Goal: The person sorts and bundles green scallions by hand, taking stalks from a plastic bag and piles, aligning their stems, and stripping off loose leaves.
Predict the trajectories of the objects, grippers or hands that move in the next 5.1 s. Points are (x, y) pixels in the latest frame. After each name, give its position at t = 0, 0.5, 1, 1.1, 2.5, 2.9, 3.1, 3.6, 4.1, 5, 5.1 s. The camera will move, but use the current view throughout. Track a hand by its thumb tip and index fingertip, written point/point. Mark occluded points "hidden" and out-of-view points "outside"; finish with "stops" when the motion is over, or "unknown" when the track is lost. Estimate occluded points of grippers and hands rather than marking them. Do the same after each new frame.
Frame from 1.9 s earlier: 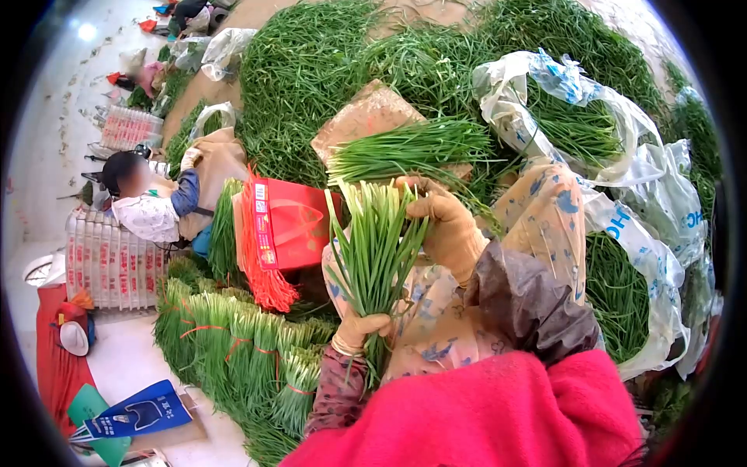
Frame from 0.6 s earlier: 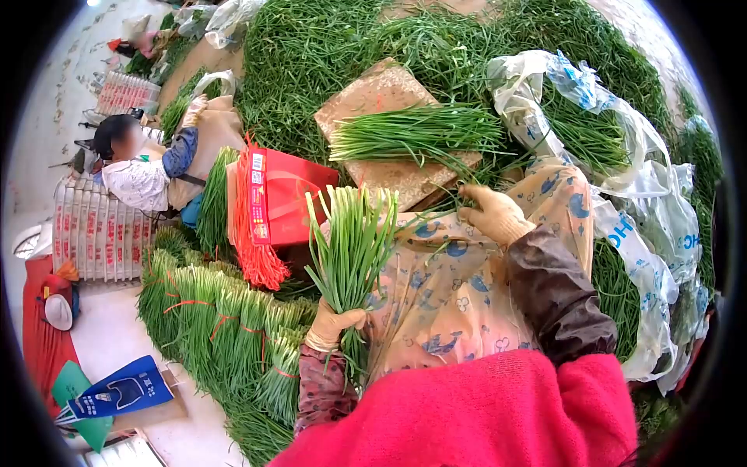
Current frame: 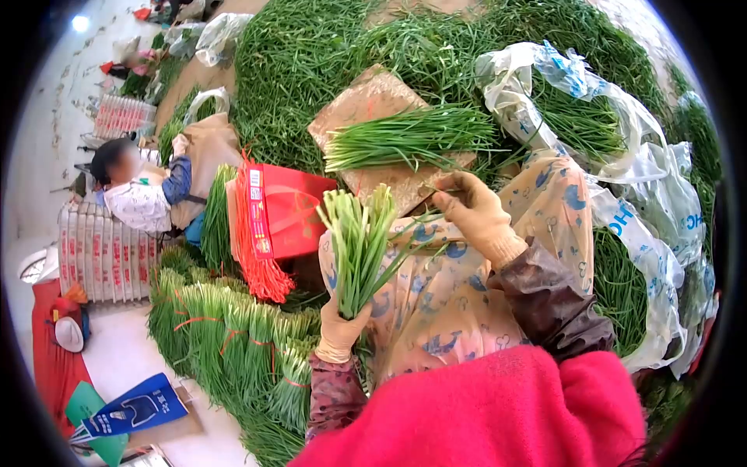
bunch of green scallions: (357, 255) (350, 251) (350, 261) (371, 266) (358, 277) (391, 266) (414, 268) (463, 169) (454, 166) (410, 263) (413, 254)
left hand: (371, 304)/(362, 283) (361, 300)/(343, 272) (375, 310)/(369, 288) (392, 318)/(393, 293) (380, 341)/(388, 317) (399, 326)/(398, 290) (415, 331)/(422, 301) (405, 270)/(408, 221) (372, 239)/(347, 163) (410, 246)/(434, 209) (414, 238)/(429, 205)
right hand: (436, 196)/(442, 185) (400, 209)/(414, 215) (417, 276)/(418, 262) (408, 279)/(404, 269) (531, 180)/(525, 173) (416, 279)/(371, 197) (430, 252)/(380, 196) (450, 138)/(436, 116) (393, 170)/(368, 138) (364, 206)/(326, 152) (377, 155)/(351, 77)

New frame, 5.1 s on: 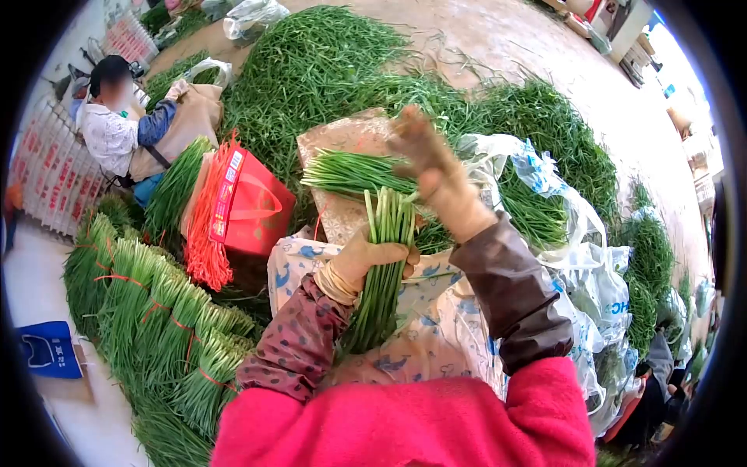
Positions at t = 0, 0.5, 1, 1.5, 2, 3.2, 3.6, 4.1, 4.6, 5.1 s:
bunch of green scallions: (383, 271) (384, 290) (392, 248) (329, 154) (370, 118) (396, 177) hidden hidden hidden hidden
left hand: (404, 250)/(415, 231) (402, 262)/(419, 235) (398, 200)/(396, 172) (310, 78)/(298, 58) (324, 91)/(323, 87) (366, 208)/(365, 198) (500, 197)/(510, 181) (523, 238)/(542, 215) (539, 242)/(550, 218) (543, 207)/(542, 198)
right hand: (408, 174)/(414, 112) (381, 230)/(370, 216) (372, 184)/(349, 135) (448, 239)/(454, 192) (397, 136)/(390, 97) (483, 177)/(489, 150) (555, 233)/(560, 216) (556, 247)/(556, 233) (557, 238)/(555, 228) (557, 229)/(572, 208)

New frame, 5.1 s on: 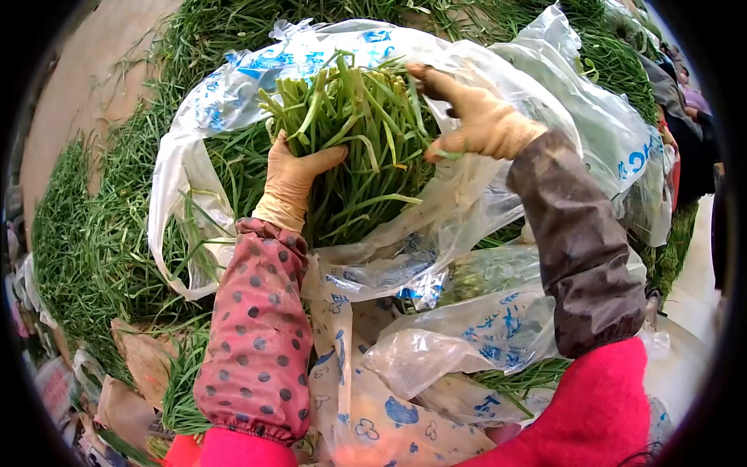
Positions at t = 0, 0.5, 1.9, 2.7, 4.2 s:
bunch of untrimmed green scallions: (356, 146) (351, 146) (328, 171) (234, 142) outside
left hand: (347, 151)/(328, 121) (364, 162)/(345, 118) (402, 243)/(401, 221) (372, 369)/(352, 290) outside
right hand: (426, 153)/(411, 62) (353, 153)/(373, 85) (289, 161)/(284, 130) (192, 70)/(206, 30) unknown

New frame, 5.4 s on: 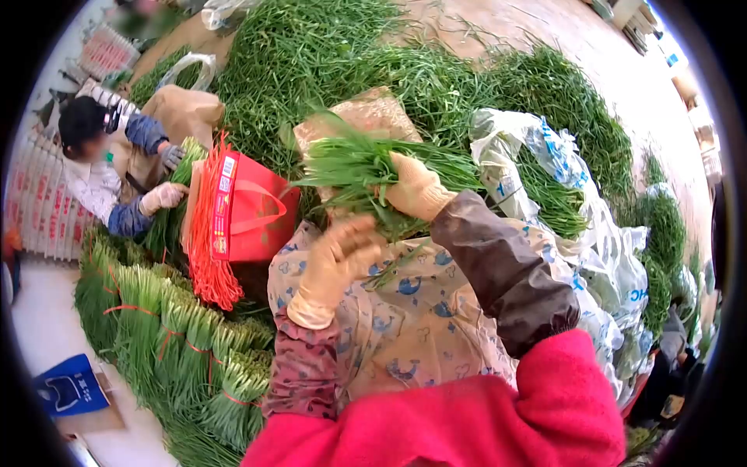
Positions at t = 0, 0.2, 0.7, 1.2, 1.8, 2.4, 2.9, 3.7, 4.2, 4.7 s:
bunch of untrimmed green scallions: (364, 173) (394, 161) (408, 327) (384, 283) (389, 325) (372, 347) (376, 344) (379, 334) stops
left hand: (370, 247)/(358, 215) (373, 285)/(400, 266) (386, 297)/(429, 299) (394, 320)/(400, 298) (381, 379)/(387, 351) (366, 388)/(370, 361) (355, 397)/(366, 367) (363, 378)/(361, 341) (331, 359)/(352, 326) (327, 346)/(366, 323)
right hand: (370, 177)/(369, 160) (374, 188)/(374, 158) (395, 383)/(378, 375) (417, 350)/(402, 328) (467, 226)/(455, 221) (405, 336)/(395, 303) (483, 242)/(476, 239) (414, 317)/(426, 288) (482, 249)/(479, 241) (399, 287)/(429, 257)

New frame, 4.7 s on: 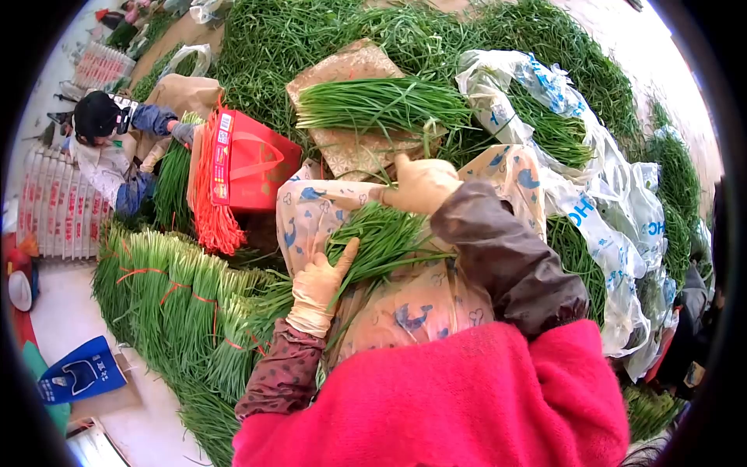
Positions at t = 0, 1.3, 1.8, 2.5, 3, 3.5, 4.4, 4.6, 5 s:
bunch of untrimmed green scallions: (368, 248) (358, 260) (376, 247) (350, 246) (350, 243) (341, 230) (309, 219) (302, 215) (304, 221)
left hand: (320, 270)/(355, 238) (324, 268)/(335, 240) (322, 271)/(347, 246) (313, 270)/(321, 243) (314, 269)/(319, 244) (318, 270)/(318, 248) (318, 262)/(314, 247) (318, 259)/(316, 244) (309, 263)/(312, 250)
right hand: (383, 193)/(413, 167) (358, 223)/(361, 213) (441, 150)/(437, 154) (416, 176)/(418, 159) (442, 145)/(438, 146) (409, 100)/(392, 115) (346, 209)/(343, 202) (367, 216)/(354, 222) (467, 123)/(453, 117)

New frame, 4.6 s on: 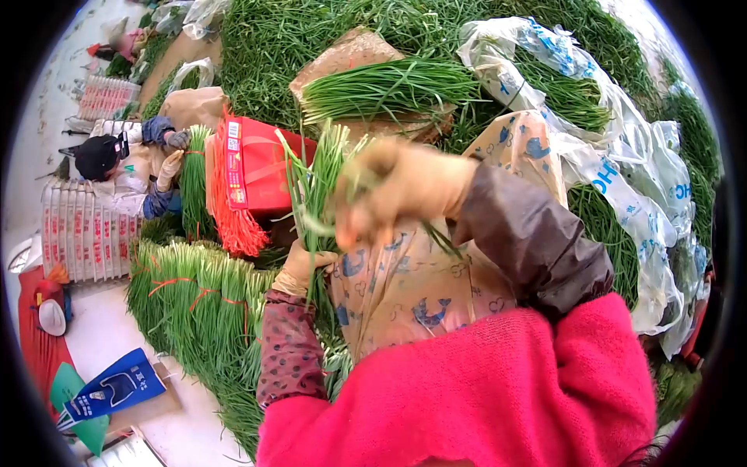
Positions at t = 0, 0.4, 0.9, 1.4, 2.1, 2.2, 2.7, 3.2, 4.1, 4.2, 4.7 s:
bunch of untrimmed green scallions: (315, 210) (318, 216) (308, 216) (309, 215) (276, 207) (278, 204) (387, 219) (396, 231) (440, 232) (443, 234) (434, 231)
left hand: (336, 252)/(332, 237) (327, 257)/(330, 243) (321, 258)/(325, 255) (321, 260)/(332, 253) (297, 251)/(310, 247) (304, 249)/(317, 242) (387, 299)/(383, 243) (334, 253)/(320, 179) (437, 275)/(438, 236) (436, 273)/(435, 237) (432, 274)/(427, 224)
right hand: (358, 205)/(348, 212) (460, 93)/(447, 89) (413, 148)/(420, 151) (385, 141)/(379, 150) (396, 151)/(394, 152) (374, 147)/(367, 156) (395, 122)/(350, 137) (418, 119)/(361, 153) (461, 133)/(446, 130) (445, 164)/(432, 145) (457, 150)/(443, 124)

